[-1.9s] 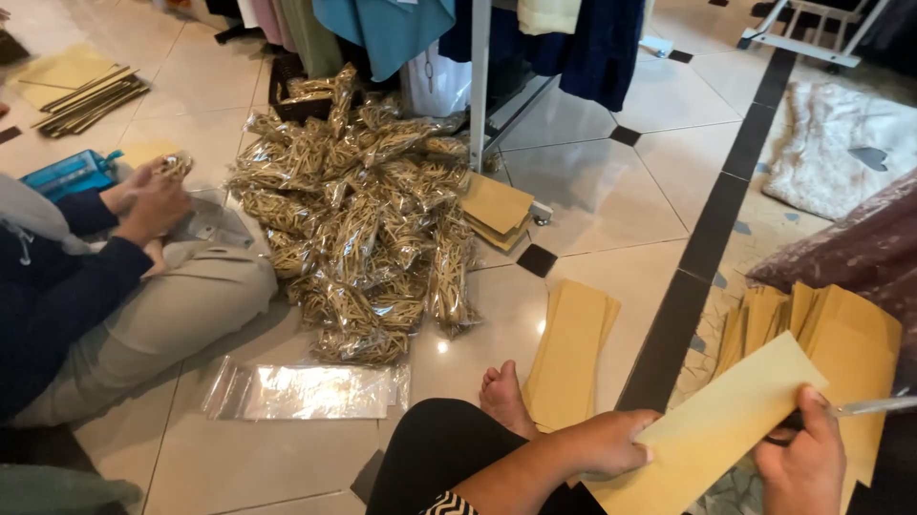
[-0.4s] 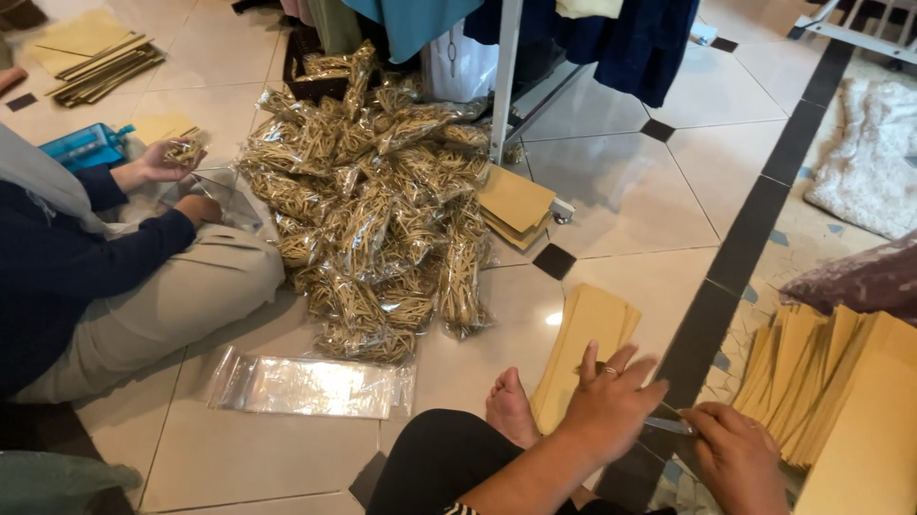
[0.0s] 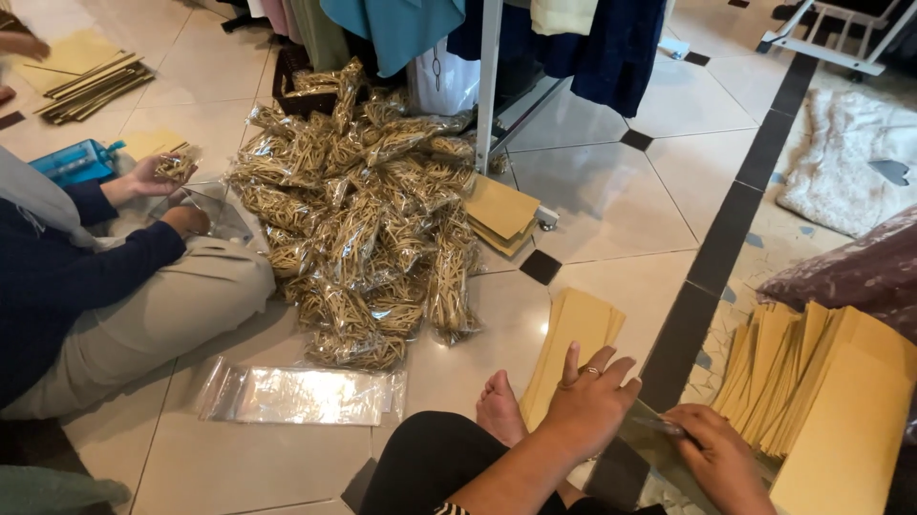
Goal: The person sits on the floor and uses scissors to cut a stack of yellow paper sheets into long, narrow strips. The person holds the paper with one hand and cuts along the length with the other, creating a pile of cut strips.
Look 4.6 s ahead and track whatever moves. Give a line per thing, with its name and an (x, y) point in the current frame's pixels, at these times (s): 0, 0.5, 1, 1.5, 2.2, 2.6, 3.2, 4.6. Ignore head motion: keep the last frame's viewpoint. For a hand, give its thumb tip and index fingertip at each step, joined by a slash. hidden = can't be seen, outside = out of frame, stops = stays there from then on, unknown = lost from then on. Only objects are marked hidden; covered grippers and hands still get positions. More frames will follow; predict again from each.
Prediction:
black-handled scissors: (673, 428) (656, 438) (666, 438) (790, 441) (657, 442) (682, 437) (724, 427) (682, 473)
long yellow paper sheet: (640, 426) (640, 442) (638, 430) (614, 392) (629, 429) (678, 400) (662, 388) (550, 294)
left hand: (611, 407)/(632, 386) (633, 435)/(635, 434) (632, 426)/(629, 428) (576, 373)/(574, 381) (606, 414)/(613, 412) (538, 324)/(543, 318) (638, 422)/(639, 377) (562, 344)/(552, 321)
right hand: (676, 433)/(662, 420) (667, 444)/(649, 429) (677, 443)/(665, 423) (802, 449)/(789, 431) (668, 444)/(658, 430) (729, 425)/(724, 418) (708, 409)/(704, 407) outside/(654, 464)

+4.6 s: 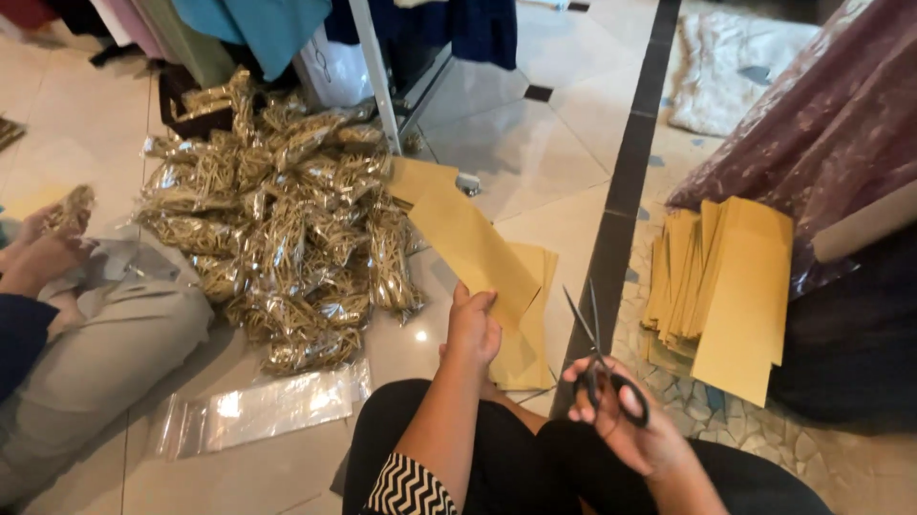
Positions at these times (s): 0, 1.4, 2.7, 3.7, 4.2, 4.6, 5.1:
black-handled scissors: (599, 366) (576, 364) (587, 355) (567, 368) (563, 367) (567, 363) (578, 366)
long yellow paper sheet: (473, 249) (474, 255) (492, 237) (476, 243) (497, 238) (498, 235) (502, 230)
left hand: (493, 292)/(481, 274) (492, 293)/(481, 272) (507, 291)/(474, 267) (495, 288)/(483, 267) (512, 295)/(492, 261) (520, 297)/(496, 257) (524, 294)/(504, 253)
right hand: (620, 393)/(579, 367) (599, 388)/(564, 370) (606, 377)/(570, 357) (585, 397)/(562, 368) (576, 394)/(555, 371) (580, 390)/(558, 368) (597, 401)/(571, 370)

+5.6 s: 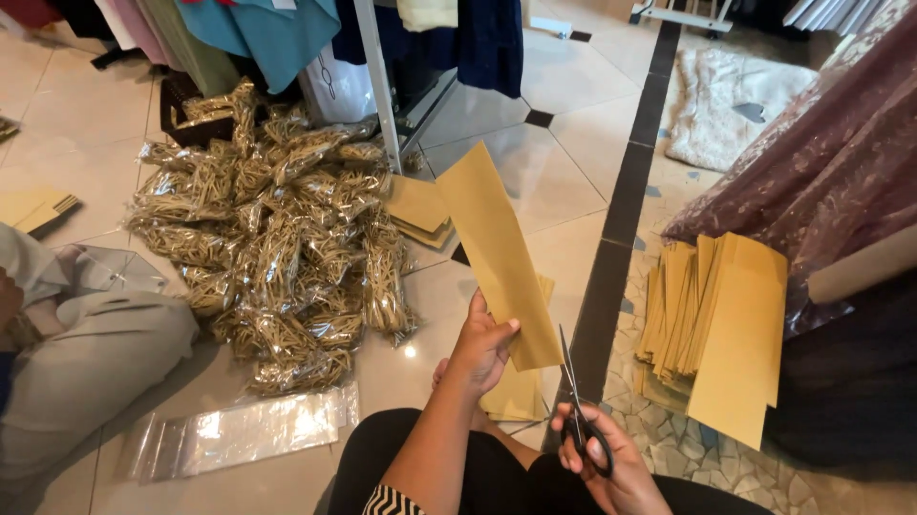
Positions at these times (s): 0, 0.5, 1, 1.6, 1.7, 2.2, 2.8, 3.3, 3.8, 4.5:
black-handled scissors: (576, 406) (580, 400) (584, 399) (588, 393) (592, 394) (601, 385) (611, 388) (618, 389) (602, 393) (605, 392)
long yellow paper sheet: (499, 257) (518, 265) (527, 271) (534, 276) (537, 278) (551, 290) (574, 307) (579, 319) (554, 346) (566, 358)
left hand: (519, 321)/(497, 278) (530, 333)/(515, 286) (535, 338)/(521, 289) (542, 343)/(530, 295) (542, 343)/(533, 298) (550, 356)/(526, 309) (567, 375)/(560, 322) (555, 373)/(563, 337) (547, 350)/(548, 325) (555, 362)/(555, 339)
right hand: (589, 440)/(565, 409) (593, 436)/(566, 402) (592, 430)/(581, 395) (594, 423)/(573, 397) (598, 421)/(579, 392) (609, 412)/(586, 380) (611, 416)/(592, 383) (622, 427)/(607, 388) (606, 430)/(588, 394) (607, 426)/(590, 392)

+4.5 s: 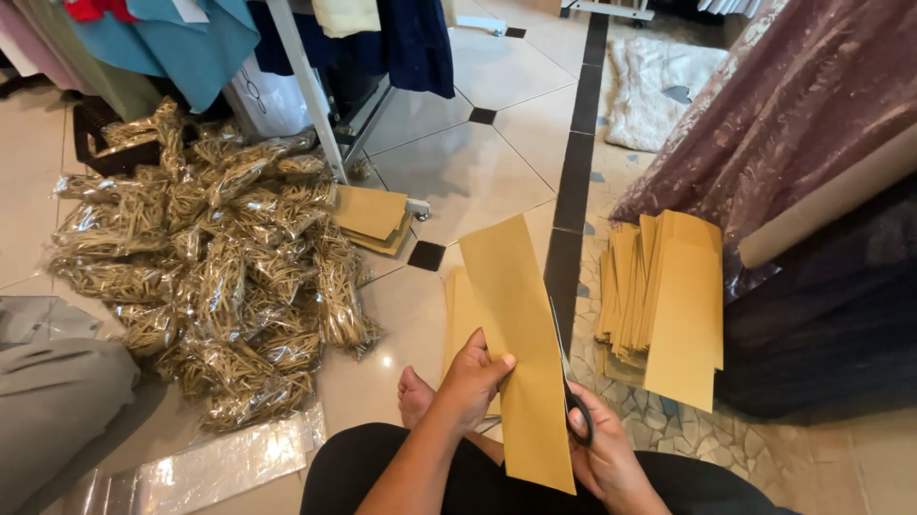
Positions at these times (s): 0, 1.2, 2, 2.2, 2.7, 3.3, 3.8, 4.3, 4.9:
black-handled scissors: (566, 379) (581, 361) (584, 351) (598, 366) (620, 372) (598, 400) (708, 438) (575, 393) (588, 402)
long yellow paper sheet: (521, 352) (545, 388) (543, 403) (526, 394) (485, 345) (477, 347) stops
long yellow paper sheet: (685, 309) (685, 309) (685, 309) (685, 309) (685, 309) (685, 309) (641, 320) (527, 377) (517, 359)
left hand: (515, 357)/(513, 333) (529, 383)/(533, 356) (520, 399)/(524, 376) (503, 389)/(505, 374) (480, 337)/(471, 327) (648, 365)/(624, 334) (599, 351)/(601, 344) (518, 390)/(517, 386) (502, 379)/(493, 345)
right hand: (571, 412)/(553, 381) (580, 379)/(577, 358) (584, 369)/(583, 353) (596, 363)/(594, 346) (585, 394)/(599, 377) (567, 407)/(577, 394) (681, 424)/(671, 423) (566, 372)/(530, 385) (546, 410)/(535, 394)

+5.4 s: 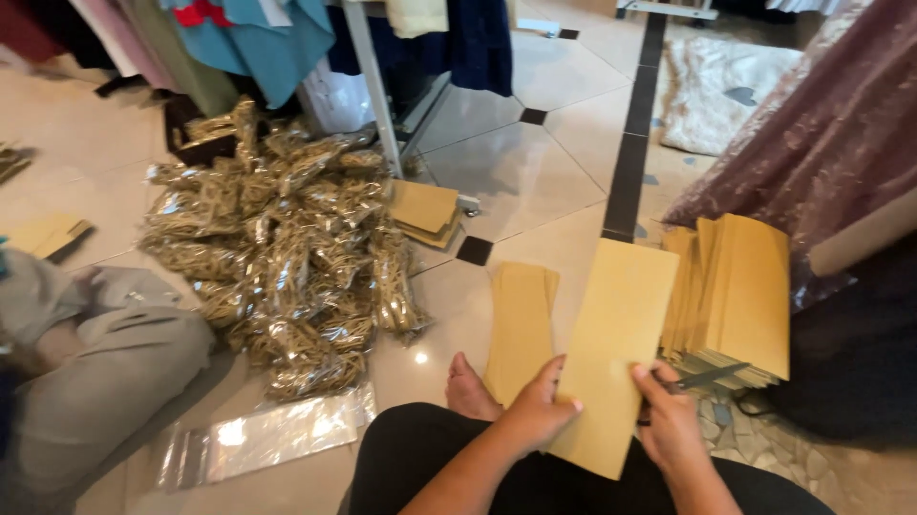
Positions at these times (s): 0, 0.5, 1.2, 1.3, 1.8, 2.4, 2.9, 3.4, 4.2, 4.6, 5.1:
black-handled scissors: (679, 385) (603, 378) (569, 410) (570, 409) (578, 411) (580, 409) (584, 402) (588, 393) (590, 381) (599, 379) (607, 378)
long yellow paper sheet: (613, 358) (448, 276) (467, 289) (470, 288) (478, 266) (487, 271) (506, 281) (519, 286) (539, 299) (554, 310) (564, 319)
left hand: (577, 403)/(566, 355) (469, 324)/(453, 293) (483, 329)/(467, 300) (485, 329)/(468, 299) (502, 333)/(470, 288) (510, 339)/(483, 290) (522, 350)/(494, 299) (529, 352)/(505, 302) (545, 364)/(527, 314) (556, 375)/(539, 322) (559, 383)/(541, 326)
right hand: (636, 370)/(635, 370) (598, 416)/(590, 375) (594, 452)/(563, 419) (595, 451)/(560, 417) (601, 450)/(568, 418) (596, 447)/(567, 412) (602, 439)/(581, 397) (603, 424)/(576, 390) (599, 415)/(579, 384) (607, 411)/(587, 376) (615, 414)/(596, 379)

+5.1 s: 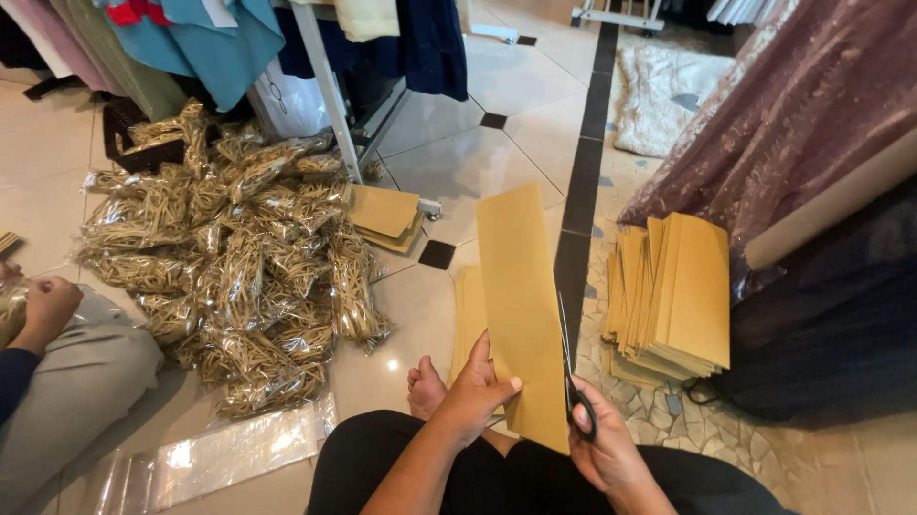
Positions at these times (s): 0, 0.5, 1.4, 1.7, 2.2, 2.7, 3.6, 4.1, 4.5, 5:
black-handled scissors: (569, 373) (561, 398) (567, 381) (569, 375) (572, 375) (572, 371) (577, 368) (580, 368) (591, 373) (606, 376)
long yellow paper sheet: (524, 318) (508, 346) (516, 362) (520, 362) (529, 376) (533, 381) (537, 402) (537, 407) (527, 393) (492, 343)
left hand: (521, 381)/(503, 326) (493, 351)/(489, 324) (508, 361)/(500, 332) (509, 364)/(500, 332) (516, 374)/(508, 342) (516, 381)/(512, 348) (522, 394)/(518, 360) (522, 399)/(518, 363) (507, 389)/(506, 356) (489, 331)/(476, 323)
right hand: (576, 408)/(559, 375) (570, 436)/(550, 398) (572, 411)/(559, 382) (570, 403)/(561, 377) (569, 393)/(561, 369) (569, 387)/(565, 367) (574, 376)/(573, 365) (576, 373)/(575, 363) (590, 366)/(595, 360) (604, 370)/(608, 360)

